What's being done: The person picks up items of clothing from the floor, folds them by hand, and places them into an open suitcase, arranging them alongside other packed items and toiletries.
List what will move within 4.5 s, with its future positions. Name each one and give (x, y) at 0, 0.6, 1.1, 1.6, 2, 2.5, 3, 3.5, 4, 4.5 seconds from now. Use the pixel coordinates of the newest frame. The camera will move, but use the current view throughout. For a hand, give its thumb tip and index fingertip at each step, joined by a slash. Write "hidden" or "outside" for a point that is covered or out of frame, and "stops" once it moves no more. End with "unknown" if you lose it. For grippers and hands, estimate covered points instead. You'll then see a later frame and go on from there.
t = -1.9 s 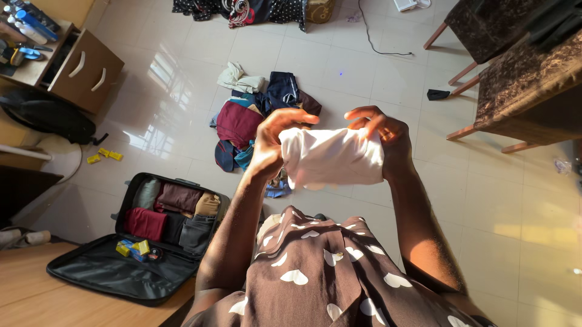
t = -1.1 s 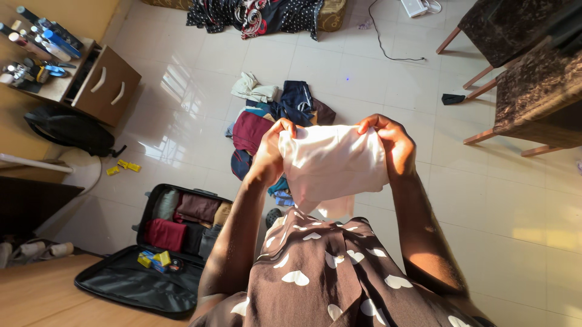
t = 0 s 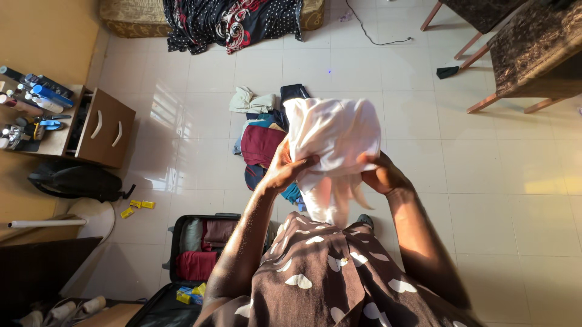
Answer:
white garment: (333, 150) (385, 169) (415, 144) (407, 138) (344, 131) (318, 146) (331, 154) (360, 144) (405, 125) (430, 138)
left hand: (319, 162)/(313, 131) (356, 147)/(346, 138) (351, 118)/(372, 110) (376, 147)/(363, 117) (322, 132)/(302, 107) (285, 150)/(283, 119) (316, 169)/(311, 141) (337, 150)/(325, 113) (376, 151)/(366, 117) (377, 131)/(374, 112)
right hand: (360, 156)/(346, 138) (409, 143)/(399, 129) (444, 125)/(435, 104) (408, 123)/(392, 102) (376, 126)/(370, 101) (337, 156)/(333, 128) (351, 151)/(352, 131) (384, 171)/(381, 135) (435, 138)/(430, 107) (495, 99)/(465, 112)

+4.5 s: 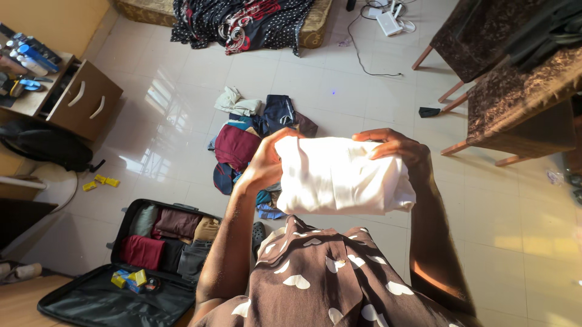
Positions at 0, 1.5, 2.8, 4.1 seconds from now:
white garment: (342, 176) (276, 159) (326, 166) (256, 203)
left hand: (302, 160)/(303, 142) (249, 179)/(256, 145) (321, 179)/(311, 151) (237, 212)/(184, 191)
right hand: (392, 152)/(372, 158) (299, 171)/(309, 148) (320, 189)/(321, 148) (270, 186)/(261, 175)

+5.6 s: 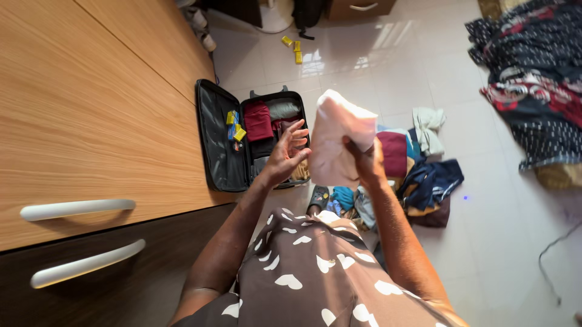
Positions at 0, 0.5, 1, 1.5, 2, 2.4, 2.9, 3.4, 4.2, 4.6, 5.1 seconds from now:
white garment: (340, 138) (311, 147) (283, 114) (274, 99) (282, 100) (286, 125) (291, 127) (290, 129) (286, 134) (282, 125) (287, 121)
left hand: (308, 152)/(302, 124) (296, 154)/(287, 141) (254, 108)/(242, 82) (244, 74)/(235, 52) (266, 75)/(257, 57) (273, 110)/(266, 93) (282, 126)/(276, 112) (283, 136)/(279, 114) (280, 128)/(282, 112) (278, 127)/(275, 112) (280, 100)/(273, 86)
right hand: (346, 139)/(350, 130) (311, 136)/(311, 127) (285, 72)/(279, 84) (263, 67)/(259, 62) (286, 71)/(287, 72) (285, 100)/(283, 101) (290, 112)/(289, 112) (287, 130)/(281, 111) (283, 129)/(283, 116) (285, 128)/(283, 112) (283, 94)/(286, 75)

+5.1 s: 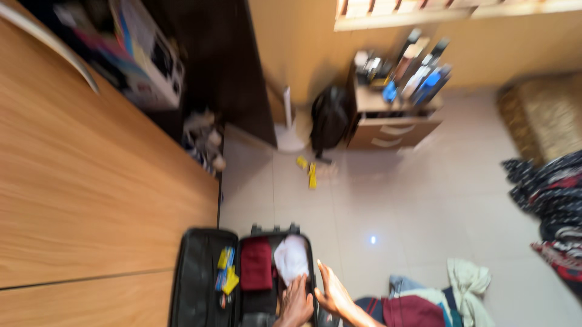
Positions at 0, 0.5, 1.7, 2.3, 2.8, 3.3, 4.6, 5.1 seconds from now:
left hand: (310, 291)/(302, 267) outside/(350, 326) outside unknown
right hand: (316, 287)/(321, 258) outside unknown

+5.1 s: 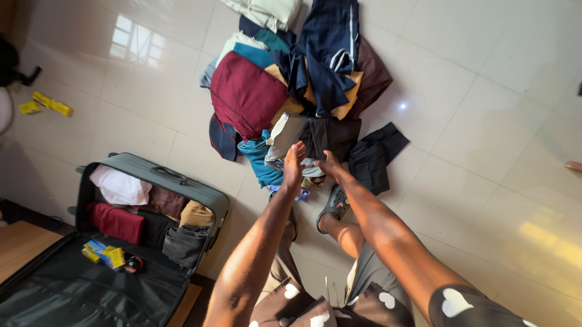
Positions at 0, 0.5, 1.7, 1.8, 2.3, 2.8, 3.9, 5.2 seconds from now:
brown shorts: (329, 137) (321, 146) (366, 307) outside outside outside outside outside
left hand: (293, 141)/(302, 138) (309, 165)/(310, 157) outside unknown
right hand: (311, 159)/(322, 145) (312, 160)/(320, 159) unknown

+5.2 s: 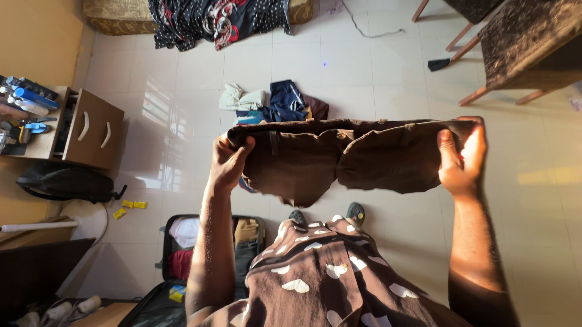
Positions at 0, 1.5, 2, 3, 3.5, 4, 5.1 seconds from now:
brown shorts: (341, 159) (360, 114) (320, 117) (299, 159) (325, 174) (367, 157) (359, 149)
left hand: (252, 140)/(255, 139) (328, 125)/(328, 120) (299, 140)/(295, 140) (255, 148)/(267, 141) (272, 159)/(277, 147) (322, 140)/(324, 137) (338, 151)/(330, 133)
right hand: (441, 132)/(450, 131) (382, 108)/(383, 70) (339, 94)/(346, 78) (337, 162)/(329, 148) (366, 150)/(362, 147) (428, 102)/(420, 82) (396, 111)/(381, 119)

